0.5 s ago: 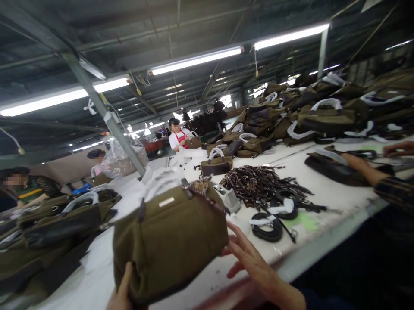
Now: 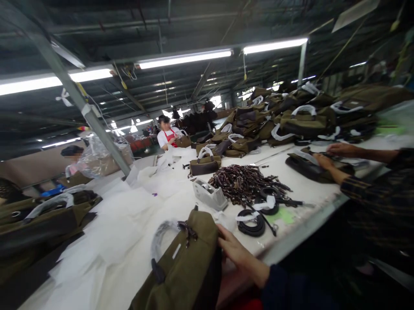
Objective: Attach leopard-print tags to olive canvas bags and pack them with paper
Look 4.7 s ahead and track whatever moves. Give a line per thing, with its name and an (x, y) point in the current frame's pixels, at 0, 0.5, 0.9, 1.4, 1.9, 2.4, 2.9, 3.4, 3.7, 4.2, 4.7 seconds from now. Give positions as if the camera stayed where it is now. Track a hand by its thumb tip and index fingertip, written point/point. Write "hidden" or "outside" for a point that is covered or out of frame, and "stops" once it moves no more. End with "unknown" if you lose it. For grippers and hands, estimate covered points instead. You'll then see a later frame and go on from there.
olive canvas bag with white-wrapped handles: (184, 267) (186, 264) (187, 262) (187, 262) (187, 262) (187, 262) (187, 262) (187, 262) (187, 262) (184, 265) (187, 282)
leopard-print tag with dark strap: (190, 232) (183, 229) (178, 226) (178, 226) (178, 226) (178, 226) (178, 226) (178, 226) (178, 226) (179, 229) (199, 242)
thin clear plastic fastener: hidden hidden hidden hidden hidden (220, 215) (228, 225) (198, 253) (200, 249) (206, 234) (201, 245)
right hand: (214, 239)/(207, 227) (236, 235)/(238, 236) (223, 235)/(219, 226) (229, 230)/(225, 227) (221, 220)/(222, 221) (222, 216)/(224, 219) (234, 226)/(232, 224) (222, 253)/(213, 250) (201, 245)/(201, 249) (208, 225)/(211, 229) (201, 244)/(205, 248)

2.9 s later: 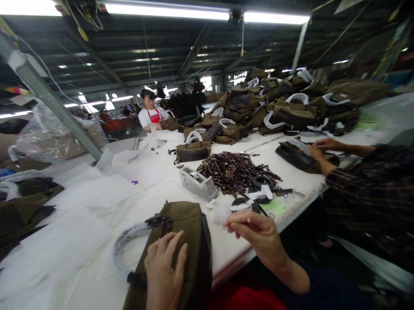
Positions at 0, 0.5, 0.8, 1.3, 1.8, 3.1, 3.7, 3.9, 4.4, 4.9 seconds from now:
olive canvas bag with white-wrapped handles: (176, 254) (176, 254) (176, 254) (168, 258) (171, 276) (181, 273) (184, 276) (185, 275) (186, 283) (180, 290)
leopard-print tag with dark strap: (161, 222) (161, 222) (161, 222) (161, 224) (186, 238) (177, 232) (180, 220) (183, 221) (181, 235) (182, 236)
thin clear plastic fastener: (224, 225) (186, 260) (188, 255) (196, 237) (188, 245) hidden hidden hidden hidden (183, 233)
left hand: (184, 246)/(184, 233) (187, 251)/(195, 261) (198, 257)/(205, 271) (188, 283)/(198, 260) outside/(148, 297) (171, 225)/(175, 220) (171, 225)/(172, 218) (178, 223)/(178, 223) (173, 222)/(173, 221) (181, 236)/(181, 230)
right hand: (232, 226)/(230, 224) (216, 260)/(204, 257) (189, 252)/(189, 256) (200, 226)/(202, 229) (189, 244)/(193, 246) (195, 225)/(189, 218) (187, 215)/(190, 220) (188, 216)/(194, 221) (184, 240)/(185, 242) (184, 242)/(186, 243)

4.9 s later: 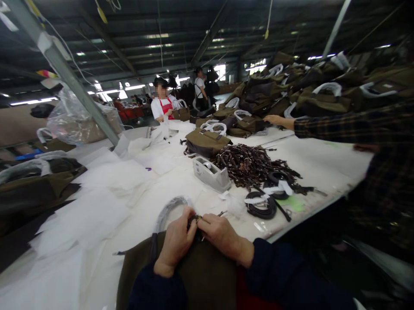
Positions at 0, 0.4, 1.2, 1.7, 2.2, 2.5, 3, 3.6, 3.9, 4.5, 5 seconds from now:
leopard-print tag with dark strap: (196, 223) (195, 222) (194, 237) (188, 237) (190, 241) (191, 239) (190, 239) (191, 237) (189, 237) (192, 239) (192, 241)
thin clear plastic fastener: (198, 220) (202, 254) hidden hidden hidden hidden hidden hidden hidden hidden hidden
left hand: (196, 222)/(197, 217) (198, 220)/(195, 220) (197, 224)/(192, 223) (192, 225)/(189, 220) (192, 228)/(191, 222) (191, 228)/(191, 223) (191, 227)/(191, 223) (191, 226)/(192, 221) (190, 224)/(193, 223) (193, 227)/(194, 226) (195, 232)/(197, 230)
right hand: (199, 229)/(200, 229) (196, 239)/(196, 242) (202, 225)/(196, 223) (204, 226)/(205, 228) (203, 231)/(205, 232) (203, 230)/(205, 233) (199, 228)/(201, 230) stops

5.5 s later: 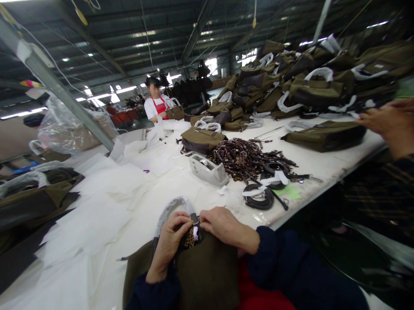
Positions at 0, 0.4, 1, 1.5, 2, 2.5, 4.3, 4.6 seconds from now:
olive canvas bag with white-wrapped handles: (194, 272) (194, 271) (194, 272) (195, 273) (194, 274) (192, 274) (176, 257) (182, 250)
left hand: (193, 223)/(193, 226) (190, 222)/(190, 225) (192, 224)/(191, 221) (187, 221)/(187, 224) (186, 219)/(185, 224) (186, 221)/(186, 224) (192, 224)/(192, 226) unknown
right hand: (203, 225)/(204, 225) (202, 222)/(198, 218) (196, 224)/(198, 228) (197, 229)/(202, 232) (196, 230)/(202, 236) (188, 226)/(195, 232) (196, 229)/(197, 228) (197, 230)/(194, 226)

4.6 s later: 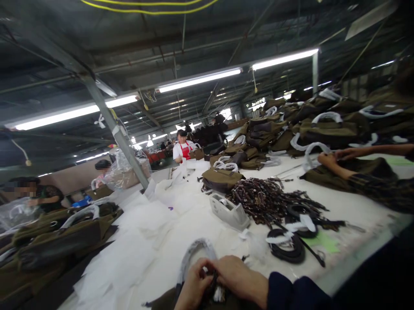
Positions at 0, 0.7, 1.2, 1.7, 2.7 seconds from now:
olive canvas bag with white-wrapped handles: (204, 303) (210, 299) (219, 277) (205, 289) (208, 284)
leopard-print tag with dark strap: (219, 293) (219, 290) (219, 271) (225, 271) (220, 279)
right hand: (220, 279)/(216, 274) (222, 279)/(220, 273) (224, 266)/(223, 266) (221, 255)/(224, 261) (223, 266)/(224, 269)

